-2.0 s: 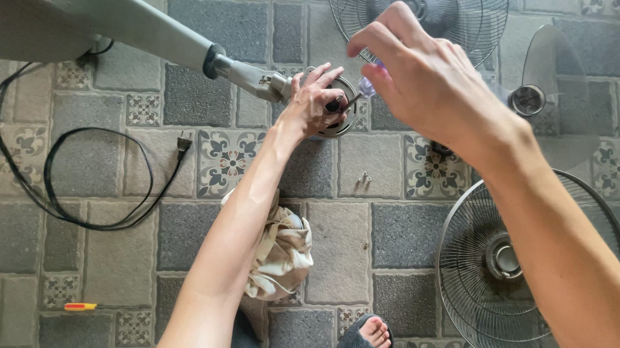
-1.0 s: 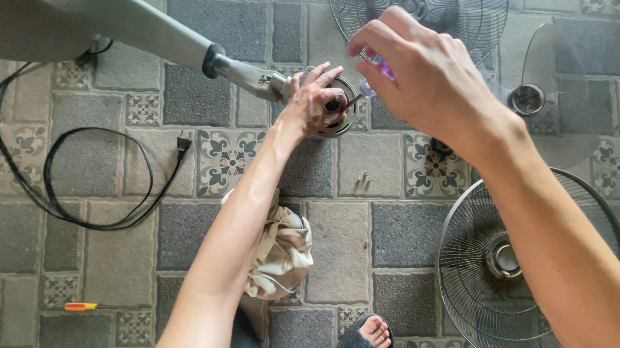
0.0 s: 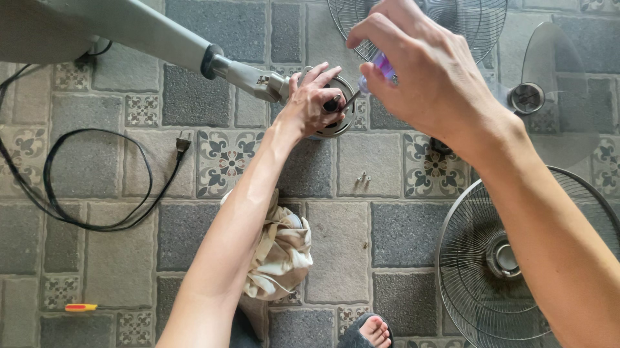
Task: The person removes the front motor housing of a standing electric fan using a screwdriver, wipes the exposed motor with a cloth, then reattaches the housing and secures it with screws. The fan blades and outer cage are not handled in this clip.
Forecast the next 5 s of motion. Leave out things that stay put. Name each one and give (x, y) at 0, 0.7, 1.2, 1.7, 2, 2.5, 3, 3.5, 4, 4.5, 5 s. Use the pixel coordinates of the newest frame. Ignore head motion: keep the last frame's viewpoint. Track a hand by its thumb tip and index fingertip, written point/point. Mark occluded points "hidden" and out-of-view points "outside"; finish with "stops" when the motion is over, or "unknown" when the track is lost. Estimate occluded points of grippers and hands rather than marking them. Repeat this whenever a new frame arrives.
purple-handled screwdriver: (366, 83) (364, 84) (367, 84) (367, 85) (366, 86) (367, 87) (367, 80) (375, 78) (372, 86) (373, 82) (380, 82)
right hand: (355, 66)/(352, 36) (358, 72)/(351, 45) (365, 65)/(350, 41) (366, 53)/(372, 42) (366, 52)/(369, 38) (363, 55)/(373, 33) (374, 62)/(367, 26) (375, 62)/(371, 43) (372, 56)/(370, 40) (383, 68)/(376, 52) (376, 68)/(372, 52)

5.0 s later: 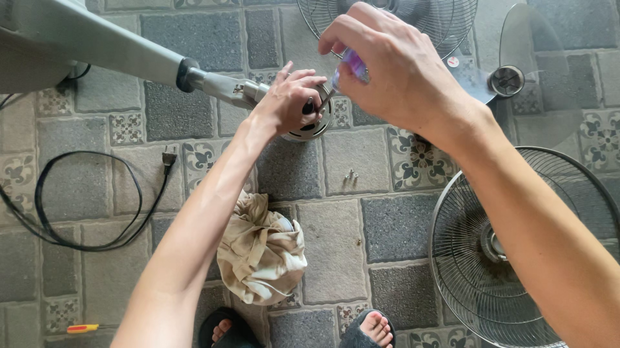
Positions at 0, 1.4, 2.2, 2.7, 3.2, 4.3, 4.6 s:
purple-handled screwdriver: (341, 75) (391, 59) (408, 55) (496, 65) (563, 72) (403, 179) (401, 179)
small metal screw: hidden hidden hidden hidden (391, 116) (362, 181) (362, 181)
left hand: (314, 115)/(313, 112) (319, 112)/(318, 108) (322, 115)/(320, 109) (330, 94)/(335, 88) (369, 147)/(374, 138) (371, 168)/(375, 153) (332, 173)/(331, 163)
right hand: (335, 62)/(328, 45) (340, 53)/(344, 47) (352, 52)/(351, 46) unknown

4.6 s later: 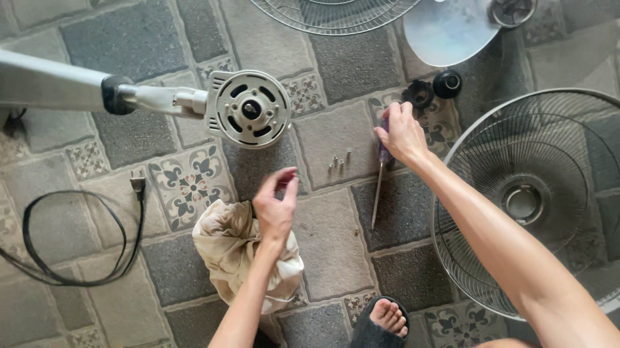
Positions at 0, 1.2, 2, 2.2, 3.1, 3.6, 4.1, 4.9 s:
purple-handled screwdriver: (382, 166) (351, 193) stops
round grey front motor housing cover: (250, 109) (244, 116) (241, 117) (244, 114) (244, 111) (246, 109) (260, 152) (326, 264)
left hand: (293, 179)/(291, 168) (201, 136)/(194, 134) (197, 135)/(189, 130) (197, 133)/(189, 129) (196, 128)/(190, 127) (201, 132)/(193, 126) (177, 218)/(182, 177) (278, 314)/(278, 286)
right hand: (375, 130)/(389, 115) (248, 96)/(263, 92) (258, 96)/(264, 90) (273, 111)/(280, 114) (272, 133)/(283, 124) (279, 117)/(284, 109) (312, 176)/(312, 147) (366, 264)/(355, 250)

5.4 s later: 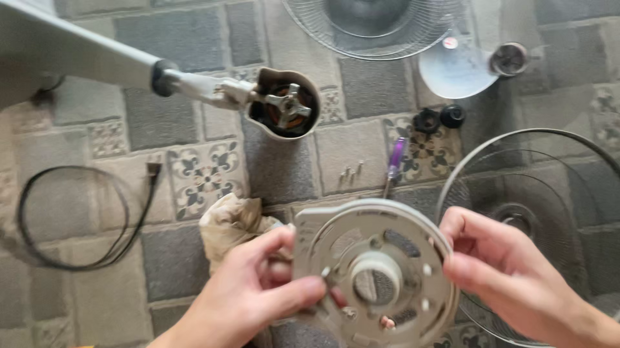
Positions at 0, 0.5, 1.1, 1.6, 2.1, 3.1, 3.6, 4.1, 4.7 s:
round grey front motor housing cover: (376, 275) (403, 269) (370, 154) (341, 208) (430, 323) (411, 299) (386, 231) (461, 322) (299, 232)
left hand: (312, 289)/(320, 258) (333, 281)/(338, 260) (282, 153)/(309, 136) (287, 215)/(310, 162) outside/(361, 279) outside/(335, 207) (319, 268)/(328, 255) outside (286, 208)/(290, 201)
right hand: (451, 260)/(445, 256) (467, 253)/(451, 248) (442, 175)/(446, 146) (417, 214)/(407, 208) (483, 287)/(537, 334) (489, 284)/(519, 275) (476, 227)/(459, 204) (512, 306)/(481, 281) (357, 128)/(357, 118)

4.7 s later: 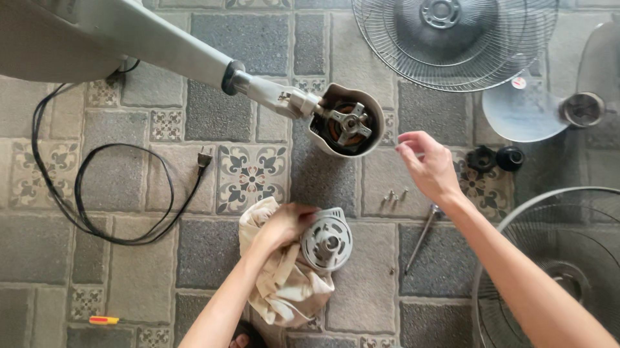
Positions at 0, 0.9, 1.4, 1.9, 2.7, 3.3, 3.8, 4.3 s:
round grey front motor housing cover: (326, 242) (330, 262) stops
left hand: (315, 215)/(319, 208) (311, 142)/(305, 127) (318, 120)/(318, 114) (323, 123)/(324, 125) (326, 121)/(324, 122) (312, 65)/(314, 70) (269, 66)/(282, 55) (321, 149)/(315, 150)
right hand: (402, 148)/(402, 138) (387, 150)/(390, 124) (386, 154)/(387, 129) stops

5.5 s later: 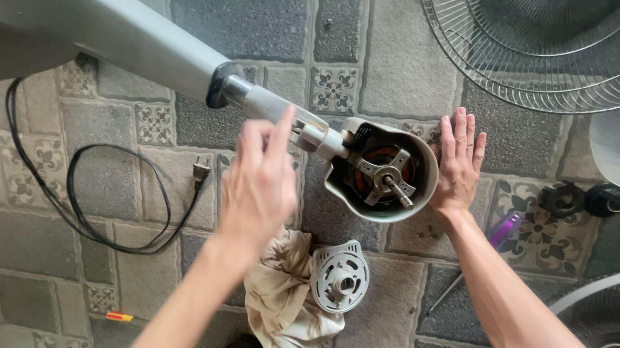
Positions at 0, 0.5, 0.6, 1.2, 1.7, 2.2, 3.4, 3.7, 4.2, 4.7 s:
round grey front motor housing cover: (340, 279) (340, 279) (340, 279) (364, 266) (362, 229) (511, 147) hidden hidden (457, 238) (457, 238)
beige cloth: (286, 293) (286, 293) (286, 293) (286, 293) (286, 293) (286, 291) outside (452, 296) (240, 268) (223, 288)
left hand: (284, 159)/(291, 121) (287, 168)/(298, 149) (303, 189)/(299, 187) (336, 243)/(329, 231) (334, 219)/(335, 212) (300, 288)/(281, 224) (269, 177)/(274, 103) (295, 103)/(318, 66) (322, 103)/(336, 73) (256, 190)/(269, 145)
right hand: (433, 145)/(448, 116) (430, 146)/(453, 113) (433, 144)/(456, 111) (446, 144)/(447, 120) (409, 251)/(404, 232) (549, 163)/(540, 153) (487, 275)/(501, 211) (446, 217)/(451, 193) (293, 188)/(311, 180) (278, 264)/(292, 268)

